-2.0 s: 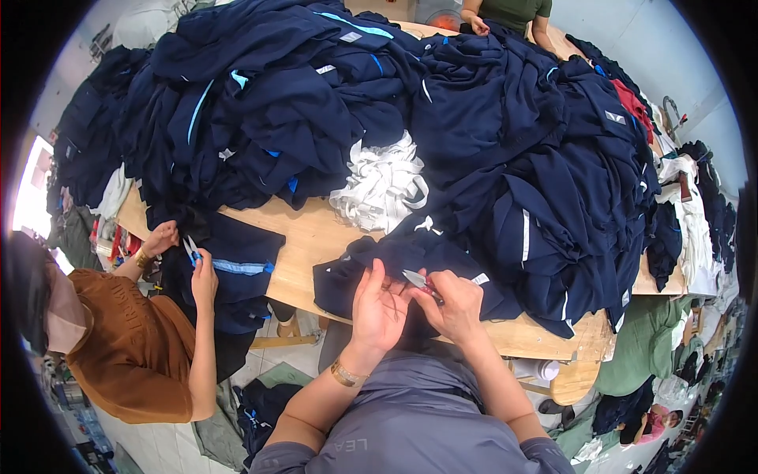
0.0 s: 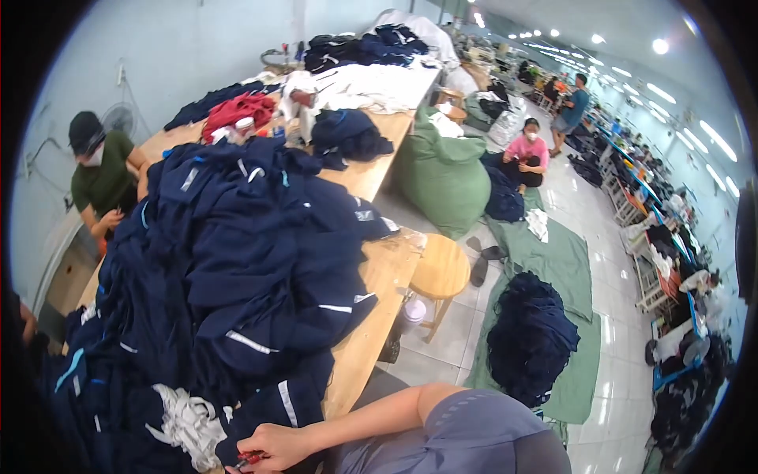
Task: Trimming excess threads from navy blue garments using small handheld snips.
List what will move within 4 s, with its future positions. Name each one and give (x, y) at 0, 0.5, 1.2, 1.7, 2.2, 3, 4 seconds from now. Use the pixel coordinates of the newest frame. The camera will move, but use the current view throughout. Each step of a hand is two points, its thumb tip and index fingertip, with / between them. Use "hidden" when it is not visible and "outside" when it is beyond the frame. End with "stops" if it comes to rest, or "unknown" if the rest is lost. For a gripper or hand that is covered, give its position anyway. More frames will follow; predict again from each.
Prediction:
red-handled thread snips: (249, 457) (258, 453) (270, 446) (259, 434) (260, 436) (262, 441) (236, 423)
left hand: (239, 469)/(232, 454) (220, 463)/(228, 451) (227, 462)/(230, 457) (236, 465)/(233, 454) stops
right hand: (259, 472)/(256, 457) (246, 461)/(244, 451) (268, 463)/(272, 451) (262, 454)/(269, 449) (269, 456)/(272, 447) (269, 451)/(265, 434) (244, 441)/(248, 440)

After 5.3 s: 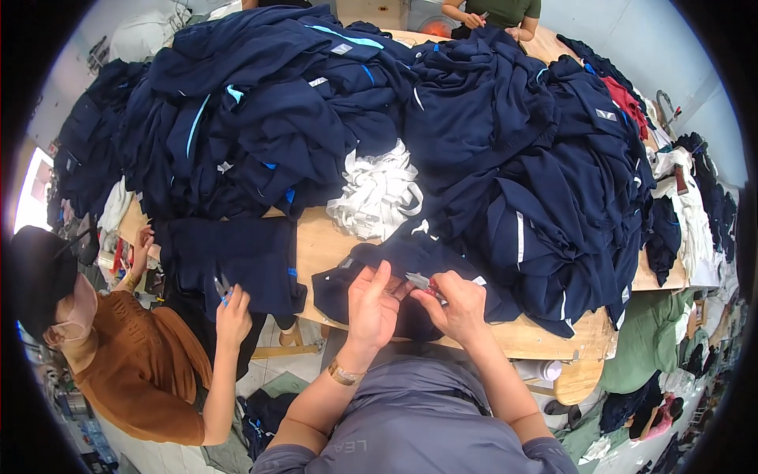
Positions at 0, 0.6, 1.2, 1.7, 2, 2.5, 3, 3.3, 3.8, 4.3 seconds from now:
red-handled thread snips: (425, 286) (420, 286) (423, 283) (417, 288) (419, 287) (420, 287) (422, 282) (406, 296) (412, 318) (432, 281)
right hand: (412, 294)/(434, 290) (408, 296)/(430, 291) (404, 294)/(423, 279) (409, 295)/(426, 291) (410, 294)/(426, 290) (410, 296)/(428, 289) (415, 289)/(430, 284) (403, 299)/(410, 269) (410, 297)/(405, 279) (417, 286)/(436, 285)

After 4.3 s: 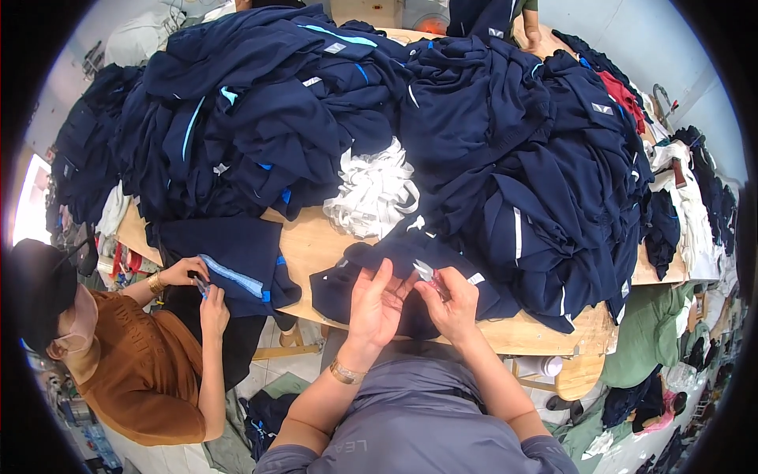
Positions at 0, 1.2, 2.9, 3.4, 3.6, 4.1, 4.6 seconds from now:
red-handled thread snips: (430, 278) (421, 282) (422, 283) (422, 285) (430, 271) (446, 253) (447, 270)
left hand: (379, 262)/(389, 253) (377, 264)/(386, 252) (377, 265)/(384, 257) (369, 266)/(386, 263) (388, 272)/(393, 270) (410, 267)/(410, 277) (418, 284)/(405, 270)
right hand: (415, 284)/(434, 283) (411, 289)/(431, 288) (408, 294)/(434, 293) (405, 284)/(421, 246) (434, 274)/(429, 257) (436, 259)/(430, 264) (432, 263)/(436, 268)

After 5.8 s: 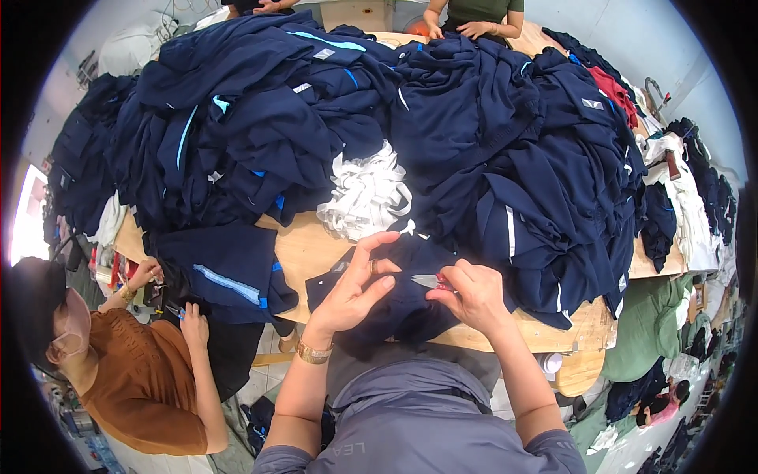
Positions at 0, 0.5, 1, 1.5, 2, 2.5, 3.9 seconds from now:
red-handled thread snips: (435, 282) (435, 283) (434, 287) (432, 286) (432, 285) (432, 287) (467, 270)
left hand: (393, 283)/(392, 237) (392, 286)/(394, 239) (392, 287)/(394, 240) (396, 285)/(399, 238) (399, 282)/(405, 237) (402, 283)/(408, 238) (416, 312)/(410, 242)
right hand: (426, 297)/(444, 278) (426, 299)/(446, 279) (426, 304)/(444, 283) (426, 303)/(444, 282) (430, 303)/(445, 281) (429, 304)/(444, 281) (439, 275)/(442, 280)

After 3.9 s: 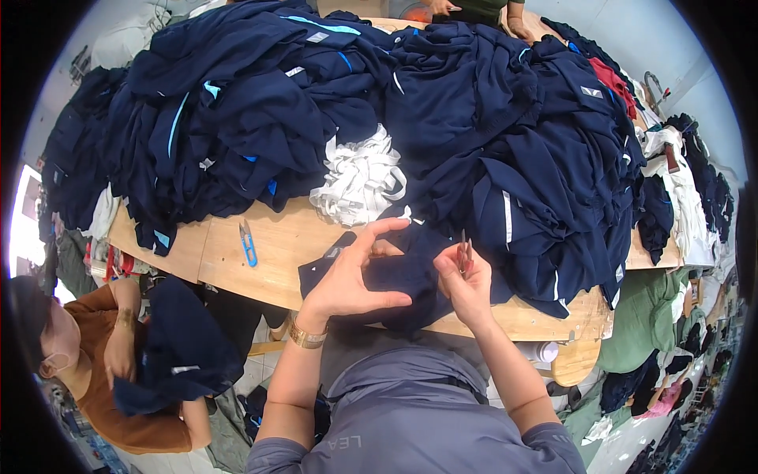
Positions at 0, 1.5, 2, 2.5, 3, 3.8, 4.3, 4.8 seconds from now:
red-handled thread snips: (463, 255) (434, 280) (448, 260) (441, 264) (427, 262) (442, 266) (431, 274) (432, 273)
left hand: (411, 298)/(404, 225) (400, 296)/(400, 216) (402, 291)/(401, 214) (410, 279)/(402, 231) (414, 272)/(404, 231) (393, 243)/(378, 197) (397, 249)/(389, 201) (401, 248)/(393, 202)
right hand: (435, 260)/(437, 265) (426, 296)/(450, 281) (435, 274)/(448, 276) (426, 266)/(426, 262) (424, 265)/(432, 264) (435, 276)/(456, 272) (427, 289)/(448, 276) (426, 291)/(448, 275)

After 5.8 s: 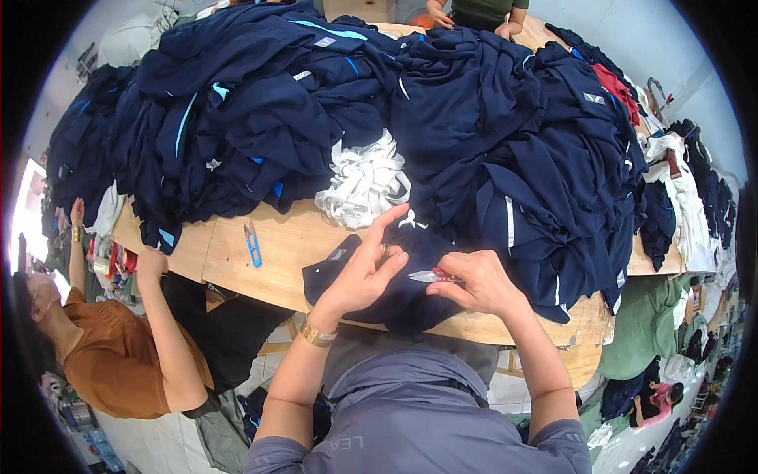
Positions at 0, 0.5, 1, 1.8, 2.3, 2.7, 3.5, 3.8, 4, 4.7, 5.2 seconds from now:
red-handled thread snips: (434, 276) (434, 277) (439, 265) (441, 227) (559, 173) (572, 193) (473, 225) (413, 255) (418, 253) (417, 264) (418, 264)
navy garment with white label: (405, 277) (405, 277) (405, 277) (405, 277) (417, 261) (422, 250) (410, 271) (427, 251) stops
left hand: (408, 256)/(404, 207) (408, 257)/(404, 208) (405, 253)/(402, 206) (404, 253)/(404, 206) (348, 258)/(332, 239) (343, 202)/(323, 195) (362, 261)/(354, 256) (366, 251)/(370, 246) (375, 254)/(374, 245) (384, 257)/(389, 241) (385, 258)/(391, 245)
right hand: (429, 292)/(451, 277) (430, 293)/(451, 277) (431, 280)/(448, 267) (439, 237)/(433, 249) (557, 181)/(540, 192) (563, 194)/(550, 200) (447, 231)/(454, 238) (386, 266)/(396, 264) (394, 262)/(407, 262) (406, 273)/(427, 265) (409, 274)/(429, 265)

